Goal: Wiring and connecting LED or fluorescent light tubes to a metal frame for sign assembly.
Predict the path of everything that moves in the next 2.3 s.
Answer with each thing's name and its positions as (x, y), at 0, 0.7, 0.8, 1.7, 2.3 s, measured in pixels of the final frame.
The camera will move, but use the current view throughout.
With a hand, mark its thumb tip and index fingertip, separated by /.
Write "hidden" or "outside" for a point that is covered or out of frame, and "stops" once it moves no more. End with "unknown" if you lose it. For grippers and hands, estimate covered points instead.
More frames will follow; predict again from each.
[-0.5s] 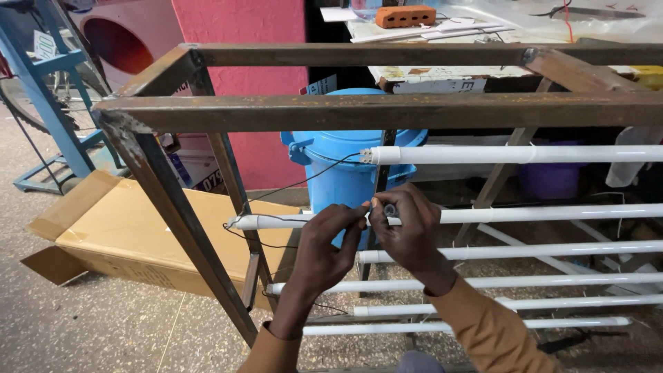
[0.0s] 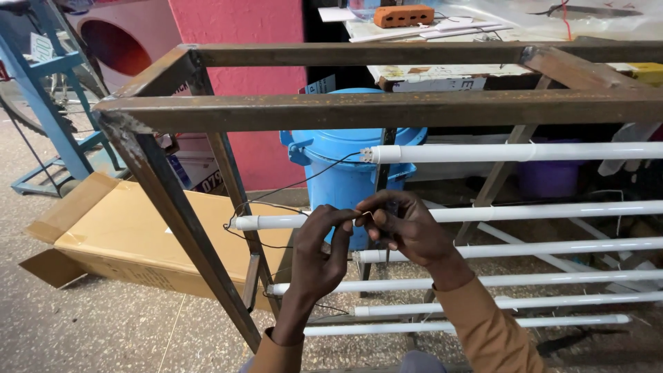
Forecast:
small screwdriver with clear handle: (388, 233) (380, 242) (380, 242) (426, 232) (488, 230)
left hand: (346, 220)/(361, 214) (353, 223)/(364, 216) (354, 224)/(365, 219) (383, 220)/(380, 198) (458, 248)/(471, 234)
right hand: (374, 214)/(361, 207) (368, 216)/(366, 214) (367, 215)/(367, 216) (435, 210)/(431, 221) (476, 228)/(458, 202)

